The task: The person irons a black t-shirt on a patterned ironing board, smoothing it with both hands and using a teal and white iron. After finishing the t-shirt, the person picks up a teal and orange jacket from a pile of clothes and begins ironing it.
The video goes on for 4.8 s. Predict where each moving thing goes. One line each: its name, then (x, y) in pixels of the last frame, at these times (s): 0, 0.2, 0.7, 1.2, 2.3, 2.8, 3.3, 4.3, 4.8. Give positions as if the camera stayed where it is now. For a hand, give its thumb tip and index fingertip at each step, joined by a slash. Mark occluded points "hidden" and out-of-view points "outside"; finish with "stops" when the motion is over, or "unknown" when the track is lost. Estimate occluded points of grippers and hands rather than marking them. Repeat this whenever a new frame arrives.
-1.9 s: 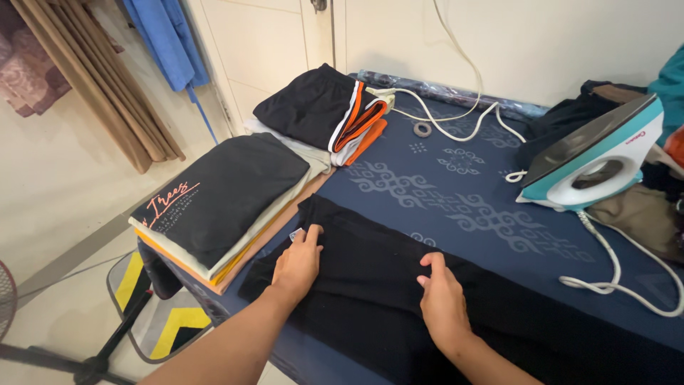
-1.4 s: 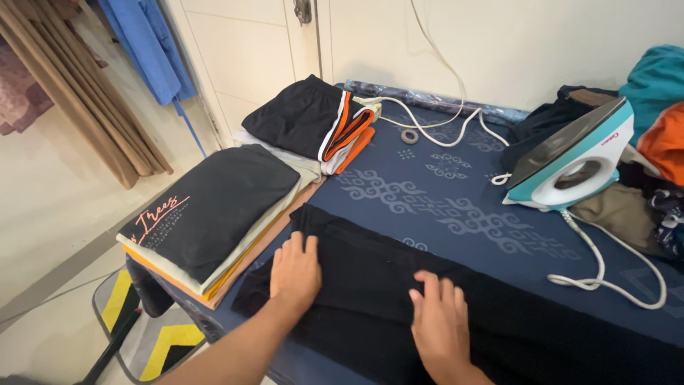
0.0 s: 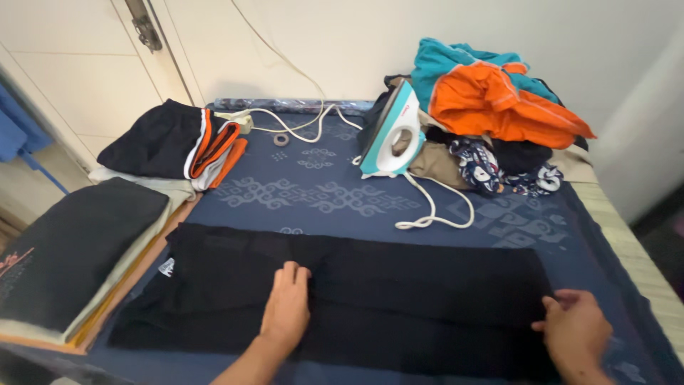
black t-shirt: (342, 299) (338, 297) (335, 294) (342, 293) (321, 299) stops
teal and white iron: (392, 134) (392, 134) (392, 134) (392, 134) (392, 134) (392, 134) (409, 135) (286, 255) (206, 272)
left hand: (300, 301)/(308, 276) (298, 294)/(301, 282) (288, 293)/(285, 285) (316, 272)/(296, 260) (332, 272)/(319, 244) (342, 271)/(323, 245) (364, 292)/(363, 289) (137, 313)/(143, 327) (128, 320)/(130, 330)
right hand: (544, 301)/(555, 299) (545, 304)/(550, 305) (562, 284)/(553, 287) (556, 315)/(572, 305) (505, 289)/(520, 260) (496, 261)/(512, 240) (424, 153)/(426, 143) (246, 254)/(272, 246) (156, 272)/(192, 255)

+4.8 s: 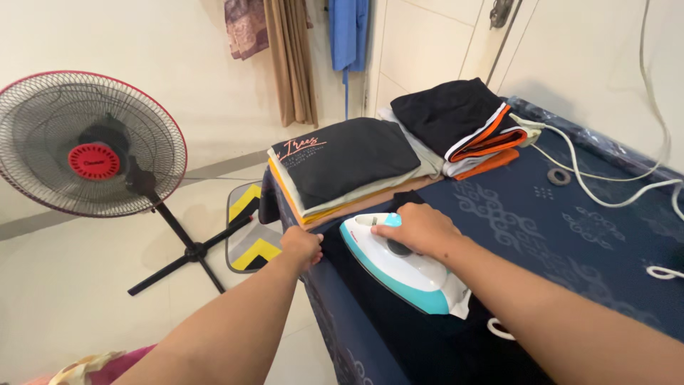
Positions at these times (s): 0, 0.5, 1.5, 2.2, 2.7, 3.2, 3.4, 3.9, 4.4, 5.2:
teal and white iron: (406, 264) (418, 304) (486, 298) (465, 273) (593, 382) outside outside outside outside outside
left hand: (321, 237)/(317, 244) (321, 236)/(319, 242) (403, 246)/(392, 222) (400, 266)/(389, 234) (401, 269)/(388, 238) (496, 367)/(478, 305) (486, 344)/(480, 302) (484, 332)/(497, 315) outside/(520, 339) outside
right hand: (374, 233)/(403, 238) (382, 276)/(412, 282) (455, 251)/(490, 269) (444, 225)/(479, 255) (571, 329)/(609, 367) (566, 321)/(603, 356) (559, 326)/(596, 354) outside outside outside

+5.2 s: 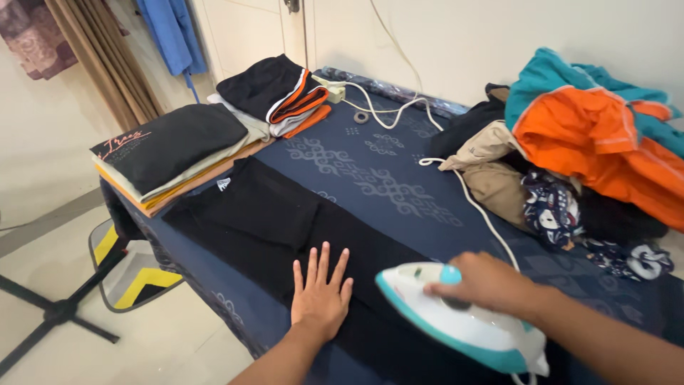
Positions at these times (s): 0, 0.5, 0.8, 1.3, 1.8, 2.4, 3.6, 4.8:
teal and white iron: (462, 315) (552, 346) (543, 361) (507, 298) (424, 349) (459, 353) (469, 258) (445, 221)
left hand: (350, 282)/(344, 249) (360, 303)/(352, 267) (367, 320)/(359, 282) (366, 343)/(357, 301) (297, 301)/(286, 274) (306, 277)/(292, 259) (380, 278)/(369, 244) (370, 292)/(362, 259)
right hand: (428, 293)/(455, 296) (518, 317)/(544, 325) (522, 349)/(539, 342) (475, 272)/(502, 279) (384, 332)/(412, 328) (426, 351)/(451, 335) (440, 233)/(464, 232) (498, 316)/(527, 304)

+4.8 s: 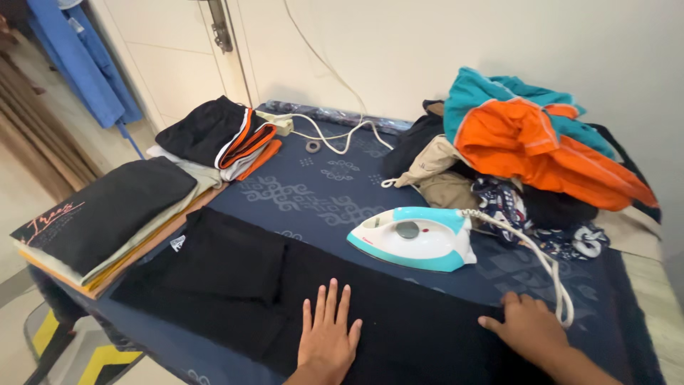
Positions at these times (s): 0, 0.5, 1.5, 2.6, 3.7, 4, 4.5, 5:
black t-shirt: (326, 305) (326, 305) (287, 290) (253, 282) (298, 295) (302, 294) (306, 296) (301, 287)
teal and white iron: (415, 238) (415, 238) (415, 238) (415, 238) (415, 238) (415, 238) (407, 238) (400, 225)
left hand: (356, 325)/(343, 291) (423, 350)/(405, 320) (311, 273)/(315, 264) (202, 242)/(187, 240) (253, 220)/(250, 224) (250, 218)/(245, 223) (255, 231)/(250, 242) (228, 297)/(228, 282)
right hand: (484, 323)/(508, 305) (492, 358)/(498, 321) (313, 320)/(322, 296) (317, 286)/(329, 289) (374, 319)/(395, 294) (374, 320)/(400, 297) (406, 233)/(409, 207) (387, 207)/(384, 192)

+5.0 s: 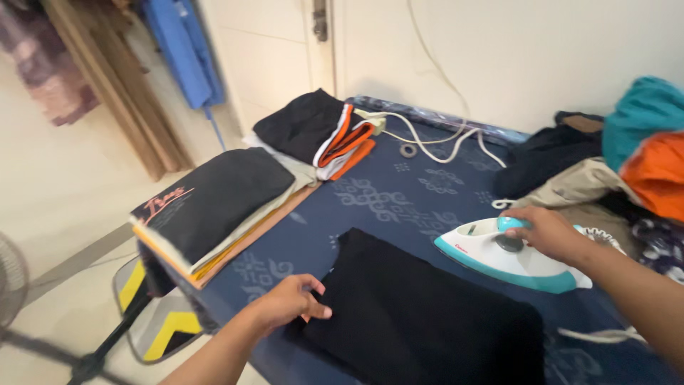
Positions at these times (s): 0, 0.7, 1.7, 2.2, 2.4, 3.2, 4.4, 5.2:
black t-shirt: (411, 321) (436, 335) (420, 332) (417, 324) (410, 320) (425, 325) (421, 320) (431, 335)
teal and white iron: (513, 255) (491, 231) (491, 231) (491, 231) (491, 231) (491, 231) (486, 233) (567, 282)
left hand: (327, 315)/(323, 295) (368, 335)/(367, 306) outside outside outside (365, 242)/(344, 239) (333, 263)/(321, 265) (320, 315)/(314, 320)
right hand: (507, 234)/(503, 216) (519, 293)/(517, 287) (525, 307)/(529, 300) (527, 292)/(526, 289) (532, 301)/(524, 287) (505, 333)/(532, 313) (499, 240)/(502, 210) (565, 269)/(558, 238)

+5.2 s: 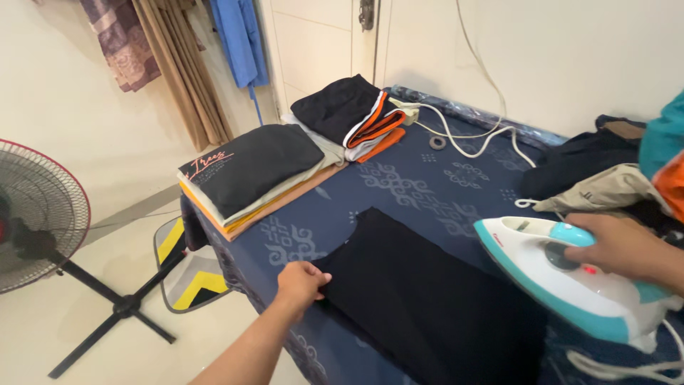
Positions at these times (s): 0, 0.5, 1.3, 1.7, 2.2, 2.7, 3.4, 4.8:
black t-shirt: (427, 305) (413, 303) (394, 306) (406, 289) (421, 306) stops
teal and white iron: (572, 278) (505, 316) (429, 266) (466, 337) (383, 306) (445, 370) (538, 320) (428, 265)
left hand: (327, 276)/(322, 280) (323, 276)/(320, 280) (311, 285)/(312, 274) (311, 282)/(315, 271) (275, 278)/(273, 268) (327, 254)/(329, 248) (407, 286)/(405, 257) (333, 269)/(327, 247)
right hand: (566, 259)/(565, 230) (474, 288)/(501, 292) (392, 227)/(420, 234) (442, 326)/(470, 333) (342, 282)/(372, 283) (422, 367)/(443, 356) (521, 266)/(555, 283) (395, 226)/(422, 241)

